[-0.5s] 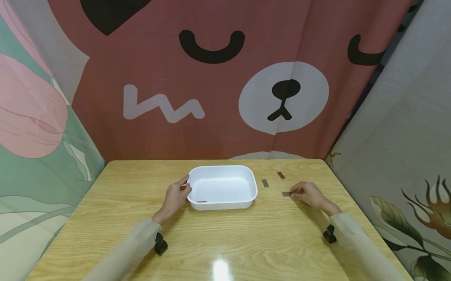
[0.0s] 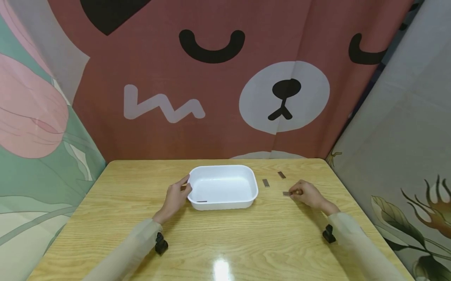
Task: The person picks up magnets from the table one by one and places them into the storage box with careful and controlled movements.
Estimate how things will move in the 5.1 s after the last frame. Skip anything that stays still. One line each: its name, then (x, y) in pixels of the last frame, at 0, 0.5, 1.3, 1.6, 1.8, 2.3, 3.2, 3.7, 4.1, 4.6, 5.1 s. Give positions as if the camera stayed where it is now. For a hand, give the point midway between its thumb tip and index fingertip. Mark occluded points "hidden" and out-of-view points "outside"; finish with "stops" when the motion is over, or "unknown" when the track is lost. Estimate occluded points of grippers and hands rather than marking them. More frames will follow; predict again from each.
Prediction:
small gray rectangular magnet: (287, 194) (287, 194) (288, 194) (287, 193) (287, 193) (286, 194) (286, 193) (285, 193) (285, 193) (283, 189) (279, 185)
right hand: (292, 194) (292, 195) (293, 194) (293, 194) (292, 194) (291, 194) (291, 193) (291, 192) (290, 191) (288, 188) (284, 184)

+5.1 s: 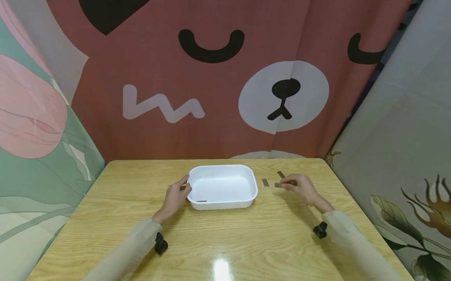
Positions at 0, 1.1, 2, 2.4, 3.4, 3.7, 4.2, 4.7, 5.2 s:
small gray rectangular magnet: (278, 185) (263, 179) (247, 181) (244, 183) (242, 198) hidden hidden hidden (245, 198)
right hand: (284, 184) (268, 179) (251, 181) (247, 183) (242, 197) stops

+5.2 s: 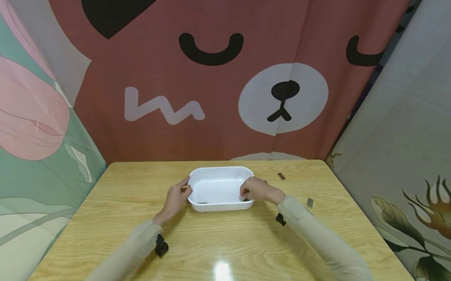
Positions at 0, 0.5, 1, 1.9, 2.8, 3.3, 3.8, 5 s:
right hand: (243, 197) (243, 193) (244, 189) (251, 187) (256, 186) (261, 188) (266, 191) (282, 196)

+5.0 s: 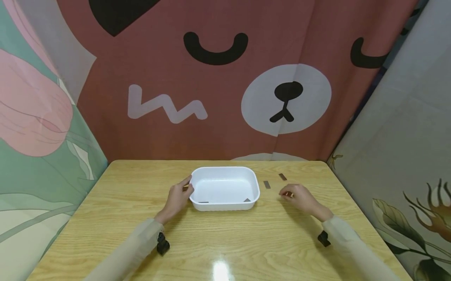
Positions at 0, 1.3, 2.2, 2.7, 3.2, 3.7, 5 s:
right hand: (283, 197) (301, 200) (310, 203) stops

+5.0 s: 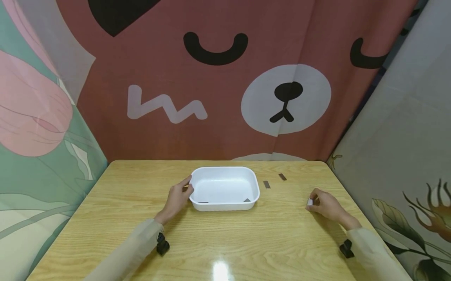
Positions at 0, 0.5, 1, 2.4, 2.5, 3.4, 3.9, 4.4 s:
small gray rectangular magnet: (310, 203) (310, 203) (307, 200) (295, 199) (294, 198) (285, 194) (279, 190) (271, 185)
right hand: (310, 204) (310, 204) (306, 201) (298, 196) (297, 196) (288, 192) (283, 188) (275, 183)

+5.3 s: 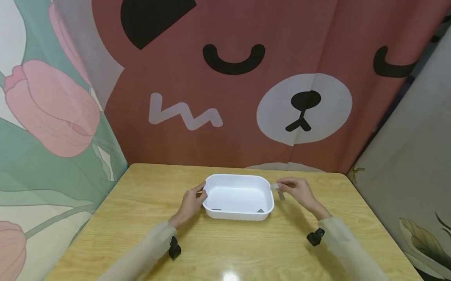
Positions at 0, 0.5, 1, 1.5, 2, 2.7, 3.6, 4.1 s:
small gray rectangular magnet: (275, 186) (269, 185) (262, 185) (258, 187) (251, 188) (248, 189) stops
right hand: (280, 184) (275, 182) (268, 183) (263, 185) (256, 185) (250, 187) (253, 188) (254, 188)

